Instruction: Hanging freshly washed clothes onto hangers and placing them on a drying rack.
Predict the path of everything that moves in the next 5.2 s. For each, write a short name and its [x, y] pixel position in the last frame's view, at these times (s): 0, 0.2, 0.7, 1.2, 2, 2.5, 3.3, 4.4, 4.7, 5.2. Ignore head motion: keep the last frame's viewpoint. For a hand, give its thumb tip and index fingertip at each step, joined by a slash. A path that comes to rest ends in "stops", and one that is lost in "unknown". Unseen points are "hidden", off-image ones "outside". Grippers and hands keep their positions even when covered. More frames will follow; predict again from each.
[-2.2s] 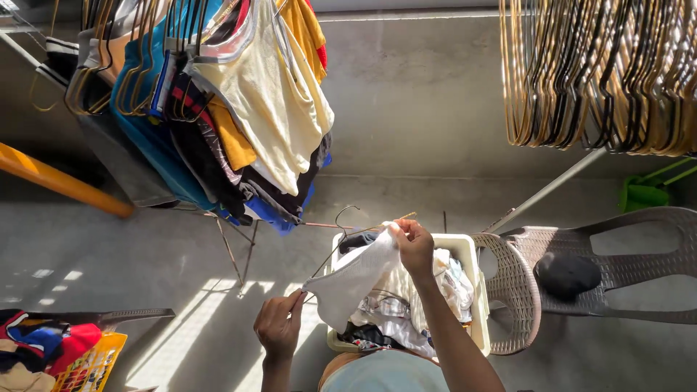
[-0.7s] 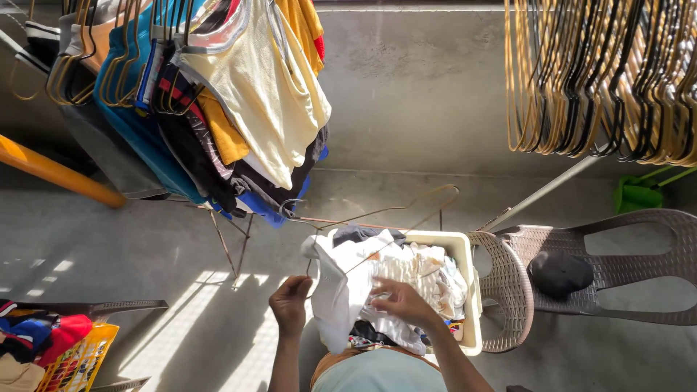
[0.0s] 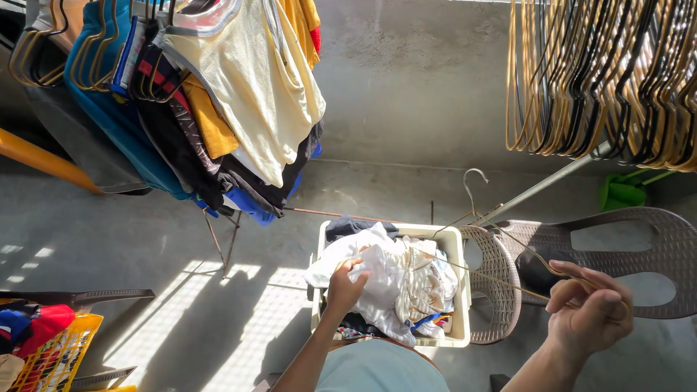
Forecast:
small white garment: [365, 272] [385, 302] stops
gold wire hanger: [495, 256] [440, 257] [394, 103] [520, 63] hidden hidden hidden hidden hidden hidden
cream printed tank top: [259, 93] [259, 93] [259, 93] [259, 93] [295, 93] [355, 228] [363, 251] [382, 269] [402, 308] [402, 308]
black wire hanger: hidden hidden hidden hidden outside [400, 219] [386, 249] [297, 229] [332, 209] [484, 68]
left hand: [367, 275]/[362, 264] [372, 261]/[370, 245] [351, 173]/[352, 156] [528, 144]/[507, 87] [247, 23]/[245, 23] [335, 258]/[333, 252] [344, 271]/[343, 263] [246, 247]/[249, 239] [312, 224]/[311, 211] [288, 63]/[274, 44]
right hand: [617, 296]/[583, 278] [584, 283]/[556, 271] [484, 249]/[460, 244] [478, 262]/[457, 258] [459, 269]/[448, 264] [418, 239]/[420, 222] [401, 239]/[395, 235] [416, 284]/[411, 285] [372, 292]/[385, 244] [458, 156]/[445, 138]

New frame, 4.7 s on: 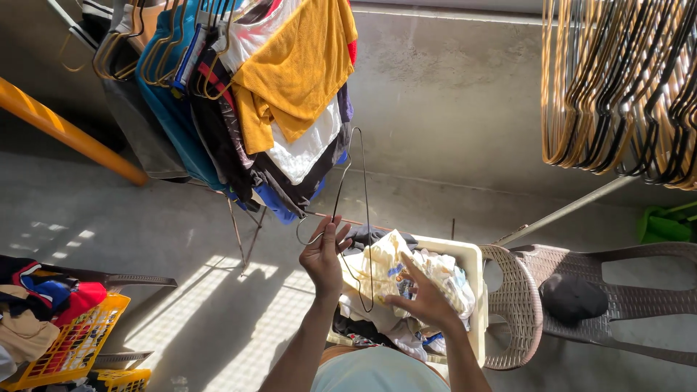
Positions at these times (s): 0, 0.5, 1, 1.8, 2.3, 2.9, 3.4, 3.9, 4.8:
black wire hanger: [351, 212] [504, 82] [536, 78] [545, 87] [545, 87] [545, 87] [545, 87] [545, 87] hidden
mustard yellow garment: [294, 71] [294, 71] [294, 71] [339, 116] [365, 288] [386, 285] [412, 291] stops
gold wire hanger: hidden hidden hidden [362, 31] [346, 229] [339, 221] [366, 178] outside [529, 85]
white tank top: [307, 144] [307, 144] [307, 144] [307, 144] [307, 144] [307, 144] [307, 144] [307, 144] [310, 88]
left hand: [331, 228]/[331, 215] [317, 75]/[306, 58] [249, 42]/[243, 46] [307, 78]/[303, 59] [296, 271]/[297, 261] [306, 255]/[305, 250] [335, 226]/[336, 211] [496, 50]/[506, 18] [237, 29]/[236, 23]
right hand: [387, 300]/[402, 253] [478, 168]/[466, 149] [503, 153]/[493, 155] [433, 226]/[430, 216] [397, 231]/[395, 222] [451, 267]/[439, 267] [441, 302]/[454, 290] [431, 307]/[429, 296] [432, 320]/[433, 307]

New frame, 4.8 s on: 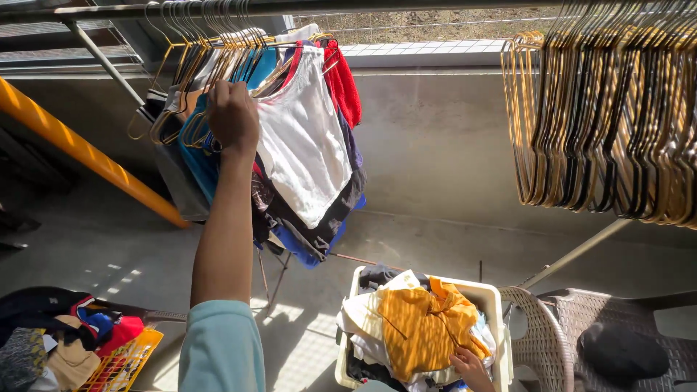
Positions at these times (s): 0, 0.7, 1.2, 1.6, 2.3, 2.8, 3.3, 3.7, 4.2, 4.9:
white tank top: [303, 136] [339, 178] [374, 285] [384, 285] [380, 283] [382, 284] [379, 287] [380, 289] [378, 297] [388, 306]
black wire hanger: [285, 52] [355, 115] [398, 288] [394, 298] [369, 301] [368, 299] [360, 294] [367, 296] [375, 316] [321, 226]
left hand: [245, 90]/[244, 86] [301, 130]/[299, 127] [355, 318]/[359, 311] [363, 322]/[361, 316] [342, 310]/[344, 304] [339, 307]/[340, 302] [320, 294]/[322, 289] [329, 303]/[330, 298] [349, 321]/[356, 323] [289, 264]/[304, 260]
right hand: [451, 359]/[451, 345] [454, 361]/[460, 353] [449, 303]/[454, 288] [442, 298]/[443, 299] [423, 300]/[420, 306] [471, 293]/[462, 303] [456, 295]/[448, 297] [466, 293]/[457, 288] [452, 291]/[445, 288] [393, 352]/[393, 343]

